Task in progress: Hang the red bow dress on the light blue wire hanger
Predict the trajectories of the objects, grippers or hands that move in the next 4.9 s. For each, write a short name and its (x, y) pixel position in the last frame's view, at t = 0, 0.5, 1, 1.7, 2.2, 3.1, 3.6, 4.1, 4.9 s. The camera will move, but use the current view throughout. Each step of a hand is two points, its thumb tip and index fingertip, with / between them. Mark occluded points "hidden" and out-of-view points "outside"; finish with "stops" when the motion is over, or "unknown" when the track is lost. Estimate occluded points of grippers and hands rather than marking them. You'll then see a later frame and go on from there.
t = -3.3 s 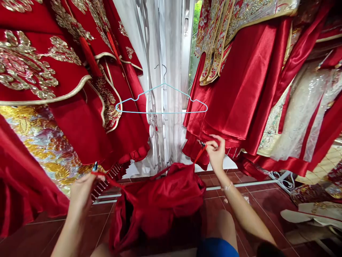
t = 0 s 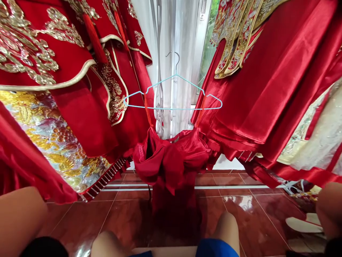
red bow dress: (173, 178) (173, 178) (173, 177) (172, 178) (174, 171) (174, 172) (173, 173) (172, 162) (175, 163)

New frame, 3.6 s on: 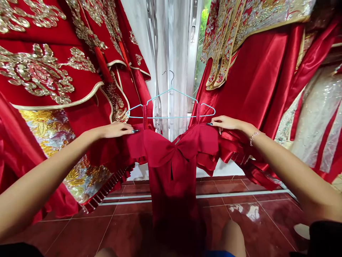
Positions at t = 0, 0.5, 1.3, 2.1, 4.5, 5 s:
red bow dress: (173, 180) (172, 169) (174, 170) (175, 178) (179, 219) (177, 224)
left hand: (135, 131)/(128, 136) (138, 98)/(129, 101) (162, 95)/(153, 100) (157, 109)/(152, 93) unknown
right hand: (210, 124)/(213, 128) (208, 101)/(215, 108) (199, 106)/(197, 103) (197, 112)/(199, 101) (217, 213)/(210, 214) (220, 219)/(214, 216)

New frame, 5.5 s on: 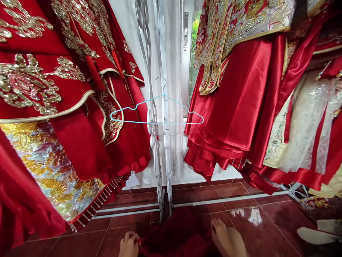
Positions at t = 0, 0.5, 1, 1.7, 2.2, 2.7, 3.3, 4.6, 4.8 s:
red bow dress: (176, 234) (165, 234) (163, 232) (163, 233) (160, 226) (157, 231) (158, 232) (161, 211) (163, 205)
right hand: (216, 230)/(209, 228) (209, 187)/(207, 189) (212, 176)/(216, 179) (214, 174)/(213, 176) (211, 170)/(209, 169) (211, 175)/(212, 176) (208, 170)/(206, 171) unknown

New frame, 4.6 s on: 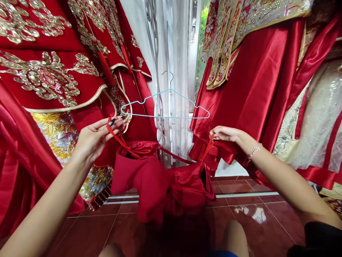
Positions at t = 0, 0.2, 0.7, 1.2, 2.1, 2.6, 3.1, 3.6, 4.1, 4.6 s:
red bow dress: (167, 196) (168, 191) (173, 179) (172, 178) (174, 178) (180, 177) (178, 176) (176, 175) (178, 181) (176, 180)
left hand: (119, 125)/(117, 118) (112, 120)/(110, 115) (124, 110)/(121, 109) (130, 103)/(129, 104) (147, 109)/(147, 110) (141, 116)/(135, 102) (153, 117)/(150, 105) (146, 133)/(150, 121) (154, 158)/(148, 157) (139, 148)/(143, 144)

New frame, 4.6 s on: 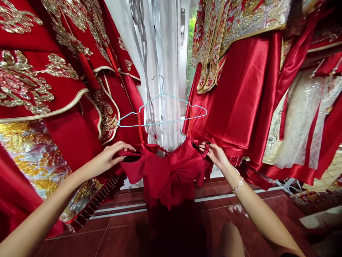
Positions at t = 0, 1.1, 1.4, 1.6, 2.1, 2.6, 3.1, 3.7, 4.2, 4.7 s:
red bow dress: (169, 189) (168, 187) (170, 184) (171, 182) (169, 181) (167, 186) (169, 187) (167, 179) (167, 177) (168, 181)
left hand: (128, 156)/(132, 152) (110, 129)/(100, 122) (121, 118)/(111, 111) (125, 115)/(118, 108) (133, 111)/(135, 109) (132, 119)/(137, 112) (125, 133)/(127, 133) (124, 104)/(113, 110) (152, 100)/(141, 105) (153, 102)/(152, 96)
right hand: (207, 144)/(207, 145) (200, 126)/(208, 111) (203, 118)/(215, 104) (200, 115)/(208, 95) (191, 113)/(184, 97) (193, 117)/(187, 105) (201, 124)/(199, 120) (195, 103)/(194, 97) (186, 110)/(178, 100) (179, 110)/(174, 107)

